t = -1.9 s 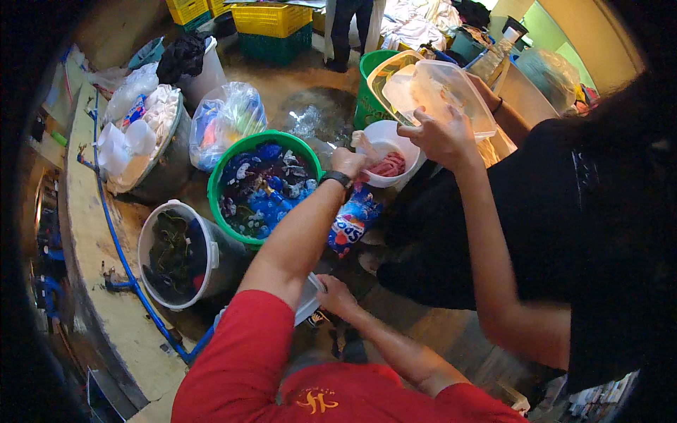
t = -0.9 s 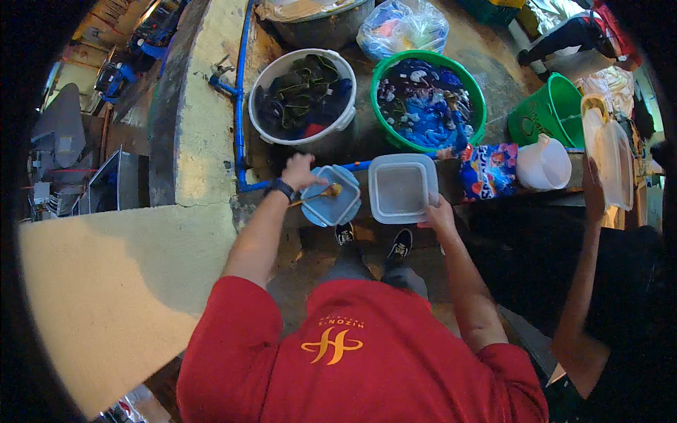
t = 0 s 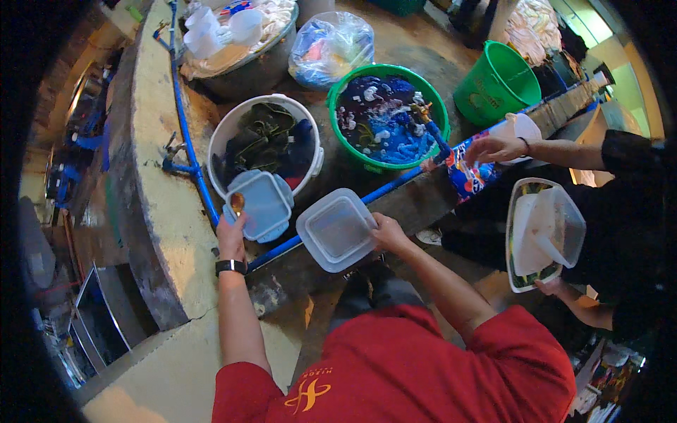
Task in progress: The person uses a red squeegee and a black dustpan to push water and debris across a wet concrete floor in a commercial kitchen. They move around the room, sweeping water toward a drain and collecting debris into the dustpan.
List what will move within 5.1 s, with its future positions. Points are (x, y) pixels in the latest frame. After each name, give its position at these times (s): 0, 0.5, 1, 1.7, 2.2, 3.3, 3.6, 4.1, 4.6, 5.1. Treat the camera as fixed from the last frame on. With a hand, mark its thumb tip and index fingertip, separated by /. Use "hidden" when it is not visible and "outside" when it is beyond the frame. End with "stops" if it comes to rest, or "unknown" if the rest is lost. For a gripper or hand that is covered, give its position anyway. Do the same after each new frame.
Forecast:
large clear plastic container: (337, 231) (373, 212) (400, 198) (410, 205) (406, 202) (387, 245) (384, 245) (386, 222) (385, 123) (399, 92)
small clear plastic container: (337, 228) (387, 209) (412, 194) (422, 197) (549, 57) stops
light blue container lids: (259, 205) (309, 165) (330, 165) (336, 163) (337, 145) (411, 101) (414, 109) (380, 112) (267, 164) (257, 215)
gold spoon: (238, 211) (287, 185) (308, 184) (314, 179) (319, 160) (415, 121) (413, 124) (370, 103) (248, 181) (242, 233)
left hand: (244, 212)/(239, 206) (284, 172)/(283, 166) (305, 170)/(303, 164) (312, 168)/(310, 160) (317, 149)/(313, 144) (405, 114)/(403, 114) (404, 115)/(402, 116) (365, 117)/(360, 107) (253, 188)/(243, 185) (252, 242)/(240, 235)
right hand: (369, 232)/(368, 223) (406, 224)/(401, 216) (428, 216)/(425, 207) (437, 220)/(438, 209) (429, 221)/(435, 215) (410, 261)/(413, 244) (412, 255)/(408, 239) (419, 236)/(408, 221) (394, 146)/(390, 144) (400, 113)/(398, 111)

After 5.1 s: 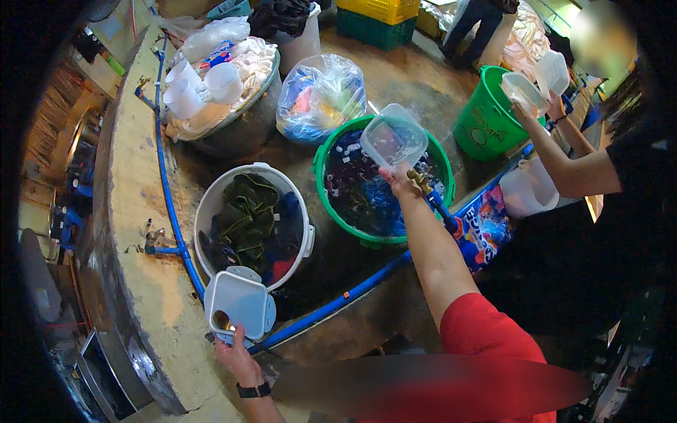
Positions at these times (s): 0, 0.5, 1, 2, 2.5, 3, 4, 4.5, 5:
large clear plastic container: (394, 139) (402, 163) (347, 197) (241, 202) (169, 238) (163, 248) (262, 221) (257, 253) (248, 237)
light blue container lids: (239, 305) (242, 296) (247, 310) (240, 374) (234, 344) (254, 264) (177, 235) (248, 260) (245, 239)
gold spoon: (224, 324) (228, 316) (241, 323) (247, 347) (251, 360) (262, 281) (158, 237) (239, 244) (245, 244)
left hand: (240, 327)/(227, 319) (243, 320)/(230, 312) (254, 327)/(244, 324) (238, 381)/(236, 373) (229, 354)/(222, 343) (224, 261)/(222, 253) (169, 249)/(161, 239) (235, 242)/(219, 226) (161, 231)/(147, 220)
right hand: (396, 163)/(394, 160) (409, 180)/(404, 179) (374, 201)/(369, 205) (269, 208)/(268, 206) (204, 250)/(204, 246) (164, 273)/(164, 272) (299, 221)/(304, 210) (289, 235)/(285, 219) (283, 225)/(283, 211)

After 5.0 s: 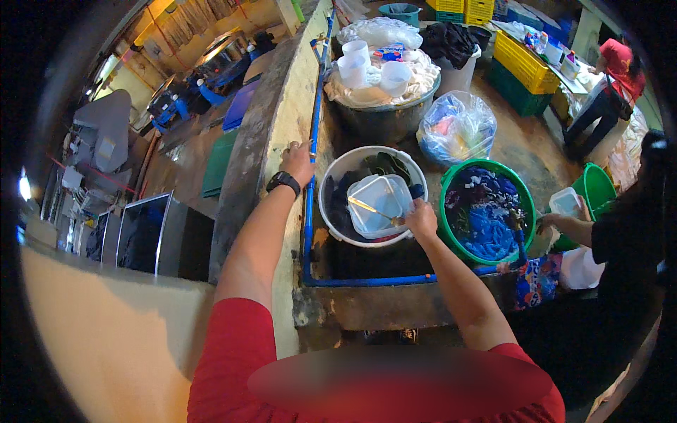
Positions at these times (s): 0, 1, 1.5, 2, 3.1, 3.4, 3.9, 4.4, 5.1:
large clear plastic container: (380, 206) (336, 178) (352, 183) (348, 181) (345, 175) (345, 174) (353, 174) (419, 247) (434, 271)
light blue container lids: (377, 206) (333, 178) (349, 184) (346, 181) (344, 176) (344, 175) (351, 174) (416, 246) (432, 268)
gold spoon: (374, 210) (331, 184) (350, 192) (347, 191) (349, 185) (345, 189) (348, 186) (415, 253) (430, 250)
left hand: (315, 163)/(307, 148) (301, 139)/(296, 143) (329, 168)/(327, 168) (324, 146)/(327, 147) (320, 169)/(318, 168) (318, 187)/(315, 185) (324, 193)/(319, 191) (369, 205)/(367, 201) (424, 268)/(418, 255)
right hand: (411, 212)/(415, 203) (358, 187)/(364, 181) (374, 184)/(377, 180) (365, 191)/(372, 186) (361, 185)/(361, 180) (365, 181)/(363, 177) (375, 182)/(374, 175) (452, 248)/(448, 243) (461, 280)/(458, 269)

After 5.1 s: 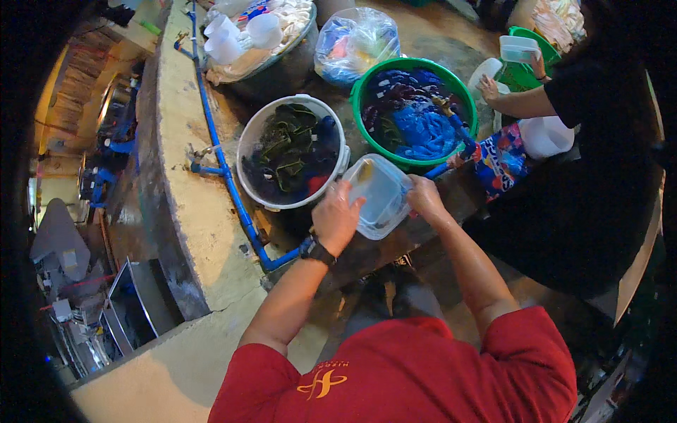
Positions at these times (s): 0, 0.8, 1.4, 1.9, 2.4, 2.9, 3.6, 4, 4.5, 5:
large clear plastic container: (378, 197) (292, 169) (307, 125) (299, 91) (343, 159) (322, 190) (346, 237) (349, 241) stops
small clear plastic container: hidden hidden hidden (434, 194) (434, 194) (434, 194) (434, 194) (431, 192) (427, 200) (409, 186)
light blue container lids: (374, 195) (250, 157) (275, 160) (308, 156) (260, 135) (313, 192) (343, 235) stops
gold spoon: (358, 180) (247, 150) hidden hidden (264, 123) (289, 168) (302, 206) (309, 224) (283, 228) (288, 213)
left hand: (360, 201)/(348, 191) (246, 165)/(236, 164) (295, 170)/(294, 167) (295, 162)/(288, 159) (257, 142)/(249, 130) (298, 185)/(287, 179) (328, 239)/(316, 227) (332, 243)/(315, 223) (293, 238)/(286, 237) (292, 224)/(293, 212)
right hand: (410, 193)/(402, 183) (330, 164)/(327, 155) (295, 126)/(288, 125) (331, 121)/(329, 116) (377, 154)/(382, 148) (358, 192)/(356, 187) (374, 233)/(375, 220) (426, 227)/(423, 213) (421, 227)/(418, 221) (407, 212)/(402, 206)

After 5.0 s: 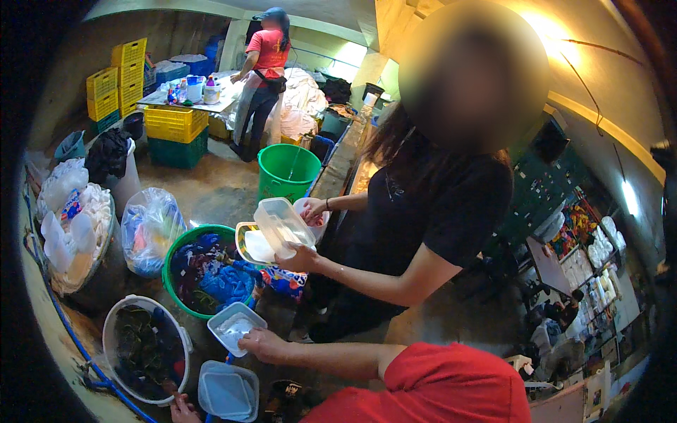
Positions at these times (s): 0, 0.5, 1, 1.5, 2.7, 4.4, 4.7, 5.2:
small clear plastic container: (237, 329) (225, 332) (233, 332) (235, 329) (208, 289) (203, 289) (220, 252) (215, 251)
gold spoon: (176, 394) (163, 396) hidden hidden (168, 317) (188, 336) (156, 358) (99, 348)
left hand: (184, 401)/(178, 392) (162, 395)/(169, 396) unknown
right hand: (250, 348)/(244, 346) (245, 355)/(235, 353) (250, 354)/(242, 354) (253, 353)/(243, 352) (221, 291)/(222, 291) (218, 288)/(214, 281) (227, 261)/(227, 262) (223, 261)/(223, 257)

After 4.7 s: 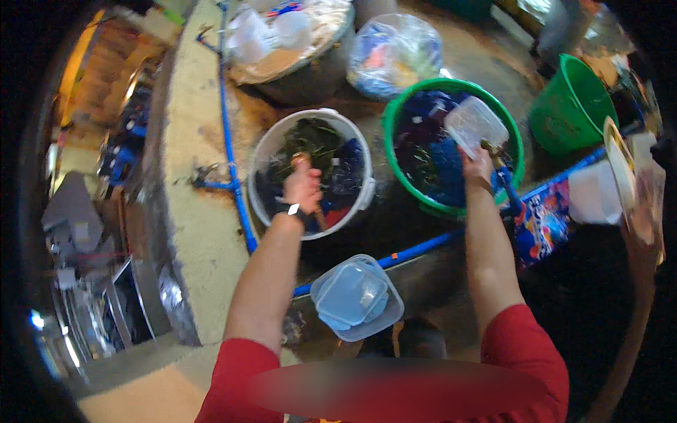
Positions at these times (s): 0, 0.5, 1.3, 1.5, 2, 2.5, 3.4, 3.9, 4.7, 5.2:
small clear plastic container: (476, 127) (470, 120) (464, 144) (451, 147) (437, 135) (349, 110) (458, 123) (435, 131) (322, 106) (378, 160)
gold spoon: (310, 195) (237, 156) (202, 153) (201, 153) (305, 166) (312, 174) (322, 186) (324, 195) (354, 185) (306, 193)
left hand: (302, 157)/(316, 173) (250, 156)/(234, 156) (206, 162)/(208, 155) (205, 163)/(205, 157) (308, 151)/(320, 170) (387, 167)/(393, 152) (324, 156)/(327, 162) (321, 161)/(324, 165) (339, 153)/(342, 151) (320, 185)/(320, 201)
right hand: (479, 144)/(476, 143) (474, 139)/(474, 133) (472, 164)/(473, 160) (458, 163)/(458, 160) (445, 155)/(447, 144) (355, 113)/(345, 102) (466, 146)/(468, 145) (445, 152)/(441, 146) (331, 111)/(329, 112) (402, 188)/(414, 163)

